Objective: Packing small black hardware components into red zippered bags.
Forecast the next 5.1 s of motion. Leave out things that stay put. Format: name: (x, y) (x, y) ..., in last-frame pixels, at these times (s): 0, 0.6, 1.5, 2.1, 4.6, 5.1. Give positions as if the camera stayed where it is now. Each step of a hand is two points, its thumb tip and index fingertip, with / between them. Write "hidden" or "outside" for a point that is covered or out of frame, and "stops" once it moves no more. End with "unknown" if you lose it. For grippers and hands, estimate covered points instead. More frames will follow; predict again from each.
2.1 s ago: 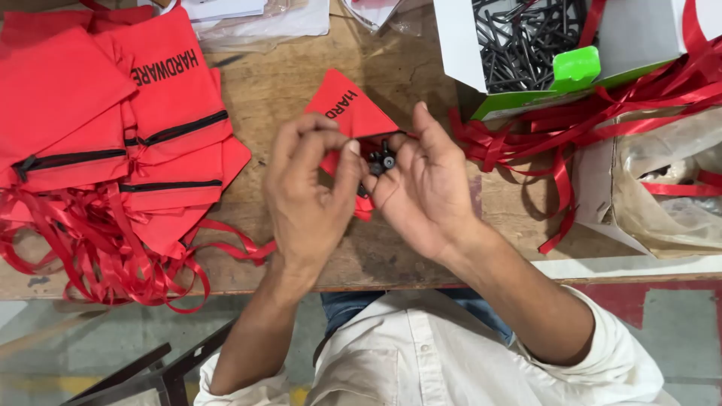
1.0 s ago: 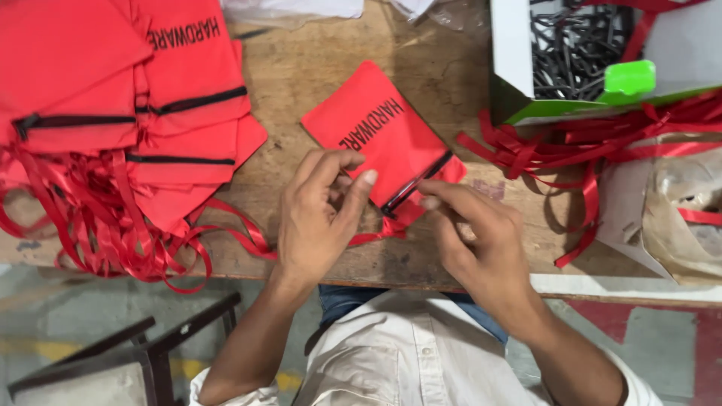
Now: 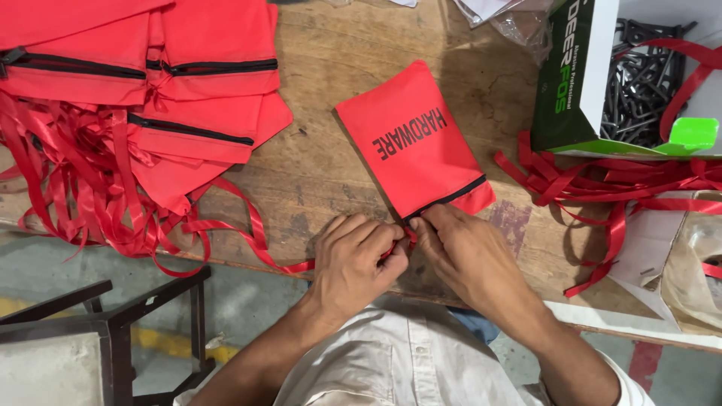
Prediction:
red zippered HARDWARE bag: (414, 144) (405, 142) (404, 154) (399, 148) hidden hidden
red zippered HARDWARE bag: (56, 16) (56, 16) (56, 16) (56, 16) outside (210, 132)
left hand: (399, 246)/(396, 240) (391, 244)/(386, 239) (383, 244)/(377, 244) (379, 248)/(378, 239) (101, 108)/(54, 64) outside
right hand: (421, 227)/(432, 223) (407, 245)/(402, 219) (522, 169)/(525, 156) (408, 243)/(400, 218) unknown

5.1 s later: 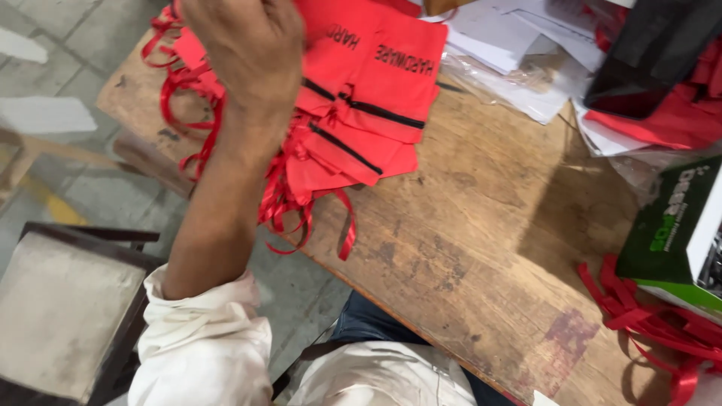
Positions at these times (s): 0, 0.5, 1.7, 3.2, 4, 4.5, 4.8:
red zippered HARDWARE bag: (433, 119) (515, 200) (507, 192) (514, 222) stops
left hand: outside (497, 195)/(487, 156) (538, 230)/(538, 222) (579, 238)/(582, 229) (623, 371)/(639, 365) (615, 366)/(631, 360) (607, 364)/(625, 359)

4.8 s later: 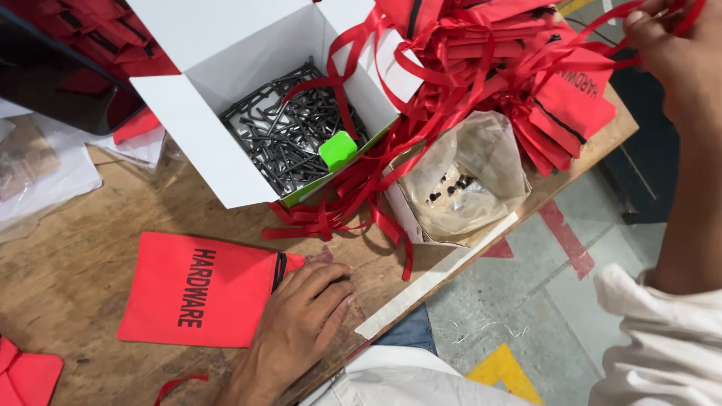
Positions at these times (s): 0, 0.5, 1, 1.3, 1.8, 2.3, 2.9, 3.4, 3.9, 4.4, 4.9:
handful of small black screws: hidden hidden hidden hidden hidden hidden hidden (224, 306) (216, 294) (224, 289) (223, 299)
red satin ribbon: (620, 39) (579, 85) (579, 85) (579, 85) (579, 85) hidden hidden hidden hidden hidden hidden
left hand: (347, 305)/(349, 287) (350, 300)/(350, 285) (350, 305)/(349, 290) (345, 316)/(352, 291) (345, 318)/(351, 293) (345, 315)/(350, 297) (248, 270)/(296, 248) (174, 295)/(214, 242) (176, 318)/(181, 233) (130, 299)/(198, 229) (158, 287)/(219, 236)
right hand: (628, 34)/(633, 29) (543, 194)/(544, 154) (495, 198)/(470, 184) (525, 215)/(472, 206) (445, 193)/(429, 174) (441, 188)/(429, 171) (396, 264)/(378, 246) (273, 255)/(256, 250) (303, 213)/(268, 231) (300, 252)/(278, 240) (254, 257)/(227, 252)

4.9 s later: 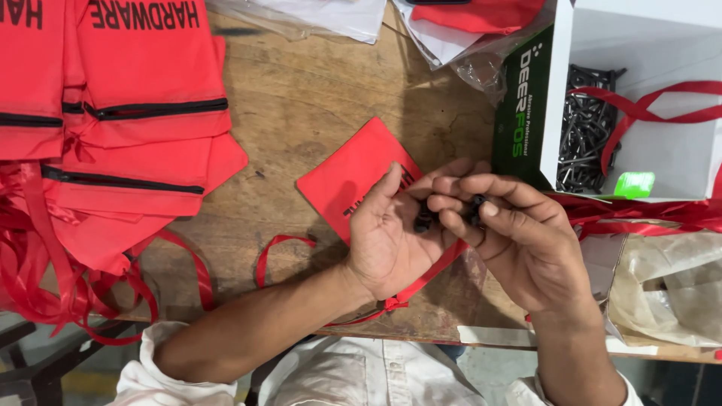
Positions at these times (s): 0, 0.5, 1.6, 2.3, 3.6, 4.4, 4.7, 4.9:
handful of small black screws: (429, 215) (435, 212) (452, 216) (441, 211) (442, 214) (470, 261) (481, 266) (480, 267)
left hand: (390, 161)/(466, 161) (397, 164)/(462, 171) (398, 155)/(487, 160) (385, 152)/(478, 156) (388, 158)/(479, 160) (427, 271)/(462, 224) (417, 260)/(414, 233) (423, 274)/(418, 236)
right hand: (492, 208)/(470, 183) (499, 191)/(491, 170) (468, 261)/(467, 241) (424, 274)/(431, 244) (483, 244)/(507, 210) (559, 254)/(468, 218) (581, 263)/(481, 218) (587, 266)/(483, 216)

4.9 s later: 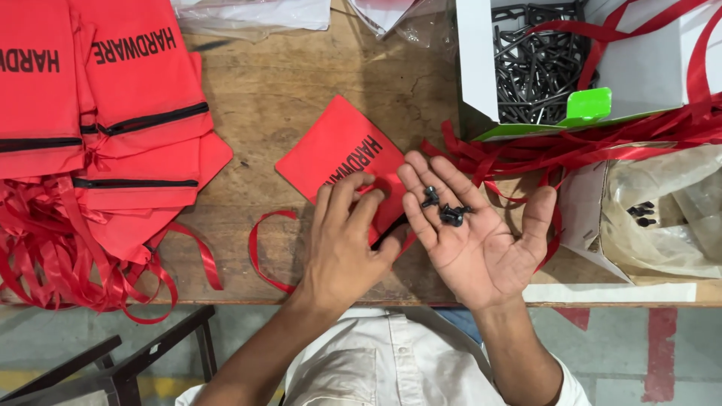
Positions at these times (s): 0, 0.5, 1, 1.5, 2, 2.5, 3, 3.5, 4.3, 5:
red zippered HARDWARE bag: (347, 169) (343, 165) (349, 171) (368, 172) (371, 147) (363, 148) (378, 158) (371, 155) (369, 151) (365, 162)
handful of small black screws: (447, 210) (445, 212) (452, 237) (425, 229) (395, 200) hidden hidden hidden hidden hidden
left hand: (396, 229)/(381, 193) (387, 219)/(379, 206) (379, 207)/(370, 204) (404, 238)/(395, 223) (356, 183)/(345, 175) (375, 187)/(368, 176) (362, 236)/(366, 203) (361, 264)/(357, 234) (360, 263)/(359, 244) (345, 259)/(341, 252)
right hand: (554, 187)/(435, 159) (552, 188)/(433, 159) (541, 201)/(432, 191) (486, 194)/(425, 207) (494, 138)/(372, 139) (427, 178)/(376, 182) (395, 270)/(375, 236) (391, 254)/(377, 229) (379, 248)/(365, 228) (426, 217)/(435, 177)

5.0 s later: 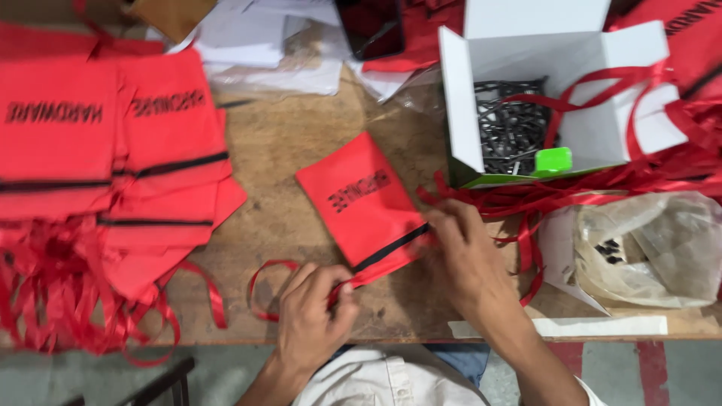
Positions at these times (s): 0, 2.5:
left hand: (349, 288)/(345, 281) (216, 140)/(195, 132)
right hand: (420, 249)/(427, 212) outside

